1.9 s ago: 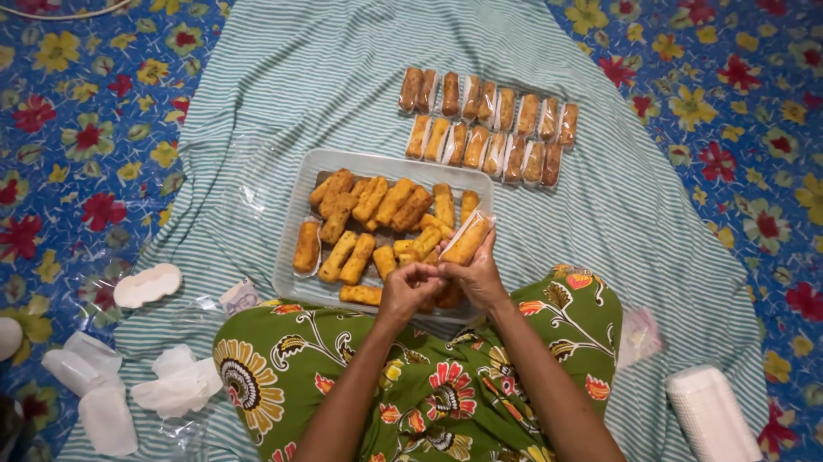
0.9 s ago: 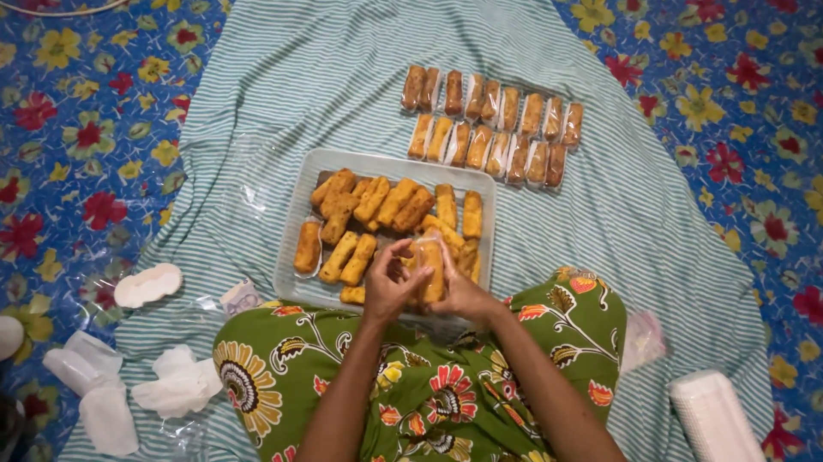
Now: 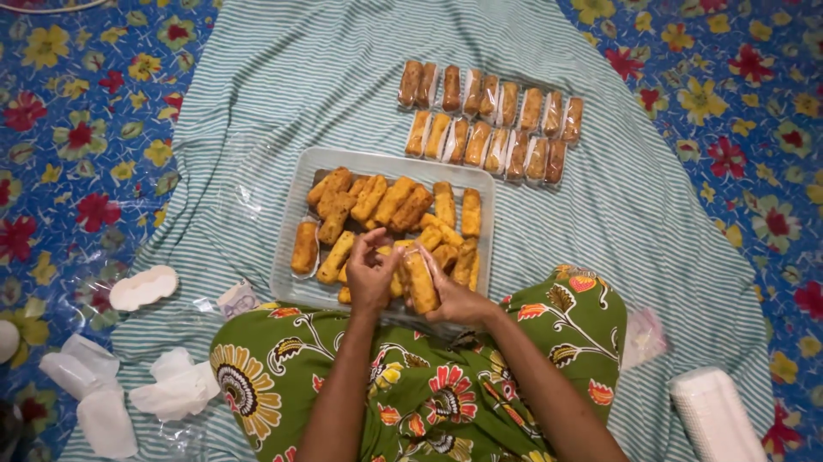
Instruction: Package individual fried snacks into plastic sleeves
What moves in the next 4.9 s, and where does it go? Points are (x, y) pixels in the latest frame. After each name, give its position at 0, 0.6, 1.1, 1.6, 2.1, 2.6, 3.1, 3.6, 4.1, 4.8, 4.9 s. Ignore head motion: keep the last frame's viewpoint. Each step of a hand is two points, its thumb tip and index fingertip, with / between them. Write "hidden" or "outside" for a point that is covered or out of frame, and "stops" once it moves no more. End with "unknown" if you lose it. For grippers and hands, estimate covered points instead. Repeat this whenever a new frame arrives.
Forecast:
fried snack in clear plastic sleeve with white liner: (418, 280) (427, 294) stops
left hand: (401, 247)/(381, 228) (400, 259)/(407, 250) (402, 261)/(408, 258) (403, 263)/(410, 260) (398, 260)/(406, 261) (398, 270)/(416, 253) (401, 273)/(415, 256) (399, 260)/(403, 257) (397, 255)/(403, 252) (401, 257)/(412, 247) (405, 262)/(414, 253)
right hand: (422, 331)/(411, 248) (438, 343)/(422, 256) (441, 346)/(419, 261) (437, 342)/(417, 254) (436, 341)/(415, 257) (440, 343)/(418, 261) stops

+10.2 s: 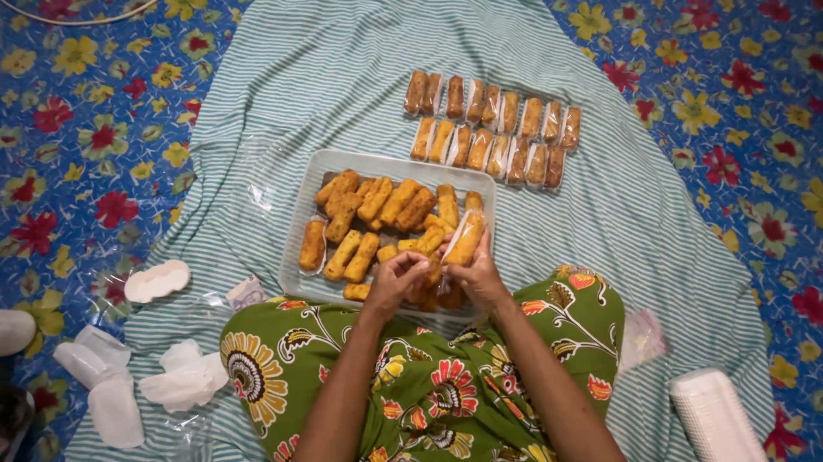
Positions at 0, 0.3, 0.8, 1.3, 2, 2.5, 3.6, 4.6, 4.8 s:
fried snack in clear plastic sleeve with white liner: (464, 240) (462, 235) (459, 235) (453, 239) (447, 249) (441, 246) (430, 261) (419, 266) (421, 263)
left hand: (429, 263)/(427, 260) (448, 279)/(443, 265) (446, 274)/(442, 266) (439, 269)/(436, 267) (436, 276)/(437, 274) (435, 270)/(434, 256) (403, 252)/(400, 236) (388, 246)/(393, 239) (386, 243)/(390, 237)
right hand: (440, 271)/(476, 219) (435, 267)/(470, 217) (461, 235)/(468, 217) (455, 240)/(460, 219) (445, 255)/(457, 226) (440, 260)/(454, 228) (427, 300)/(434, 252) (419, 302)/(415, 258) (417, 301)/(415, 255)

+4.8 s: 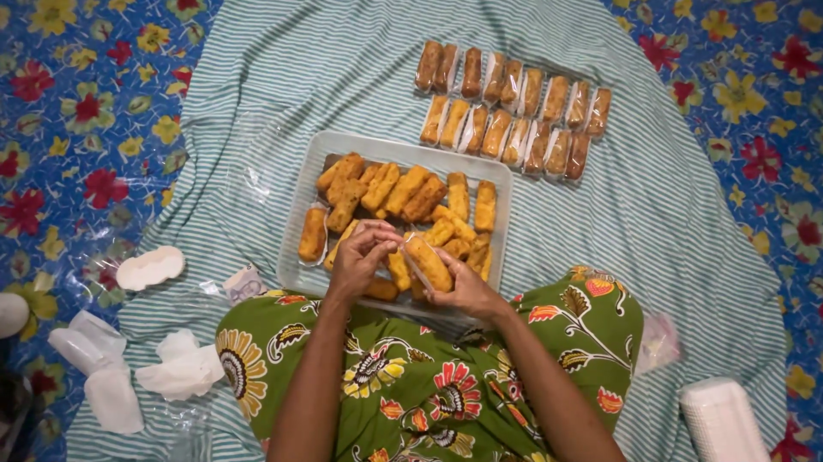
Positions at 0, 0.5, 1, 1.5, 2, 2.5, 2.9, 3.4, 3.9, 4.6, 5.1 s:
fried snack in clear plastic sleeve with white liner: (430, 264) (424, 272) (421, 286) (422, 287) (431, 270) (429, 268) (433, 266) (433, 271) (432, 274) stops
left hand: (393, 242)/(397, 236) (378, 235)/(384, 225) (398, 264)/(403, 248) (383, 246)/(386, 241) (402, 255)/(406, 242) (392, 245)/(392, 243) (400, 251)/(400, 242) (392, 252)/(392, 238) (390, 246)/(392, 242) (391, 238)/(407, 241) (394, 241)/(399, 251)
right hand: (425, 304)/(423, 253) (431, 312)/(423, 265) (434, 322)/(416, 274) (440, 329)/(421, 281) (426, 306)/(425, 253) (430, 306)/(425, 257) (426, 306)/(426, 254) (434, 310)/(431, 261) (432, 315)/(429, 265) (434, 314)/(422, 263) (433, 312)/(422, 263)

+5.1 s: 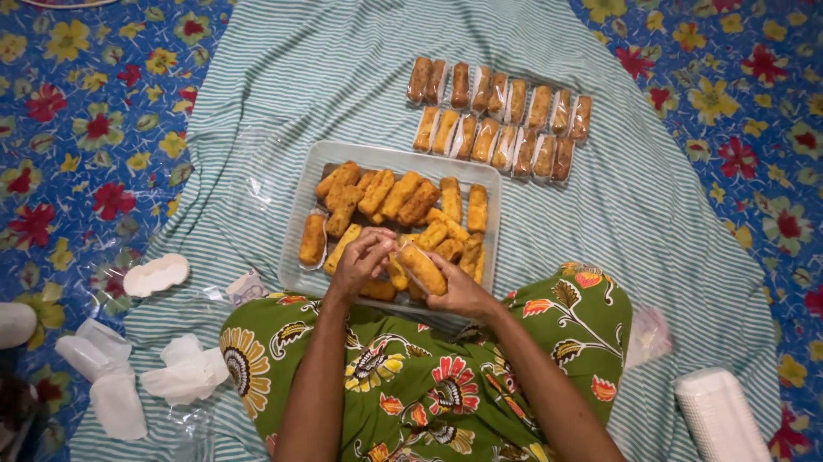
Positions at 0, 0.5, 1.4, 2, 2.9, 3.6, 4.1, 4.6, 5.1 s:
left hand: (389, 240)/(394, 250) (399, 255)/(400, 243) (393, 250)/(397, 240) (388, 240)/(391, 230) (386, 243)/(386, 238) (397, 250)/(398, 243) (383, 239)/(385, 234) (396, 252)/(393, 237) (395, 255)/(393, 255)

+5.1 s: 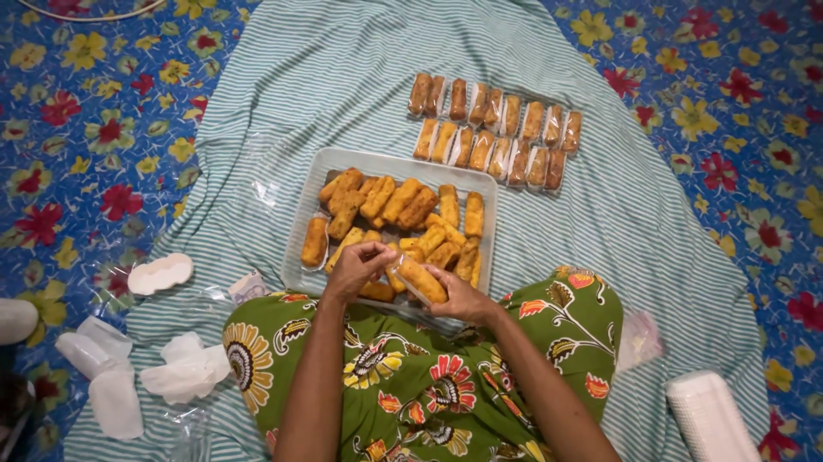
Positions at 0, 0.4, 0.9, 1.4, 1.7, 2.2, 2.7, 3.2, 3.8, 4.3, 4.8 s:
fried snack in clear plastic sleeve with white liner: (420, 280) (423, 276) (420, 276) (418, 275) (418, 280) (425, 269) (423, 271) (424, 265) (424, 266) (434, 253) (452, 236)
left hand: (395, 255)/(393, 255) (397, 258)/(401, 248) (402, 255)/(401, 247) (394, 243)/(389, 246) (401, 253)/(393, 253) (392, 244)/(393, 237) (395, 250)/(399, 243) (379, 236)/(382, 230) (396, 244)/(398, 238) (393, 244)/(392, 237) (452, 269)/(438, 243)
right hand: (429, 317)/(418, 271) (428, 312)/(418, 269) (424, 312)/(416, 268) (425, 313)/(414, 267) (427, 315)/(413, 273) (424, 310)/(421, 263) (423, 309)/(421, 264) (425, 304)/(426, 260) (424, 300)/(421, 256) (423, 291)/(434, 240) (455, 248)/(461, 233)

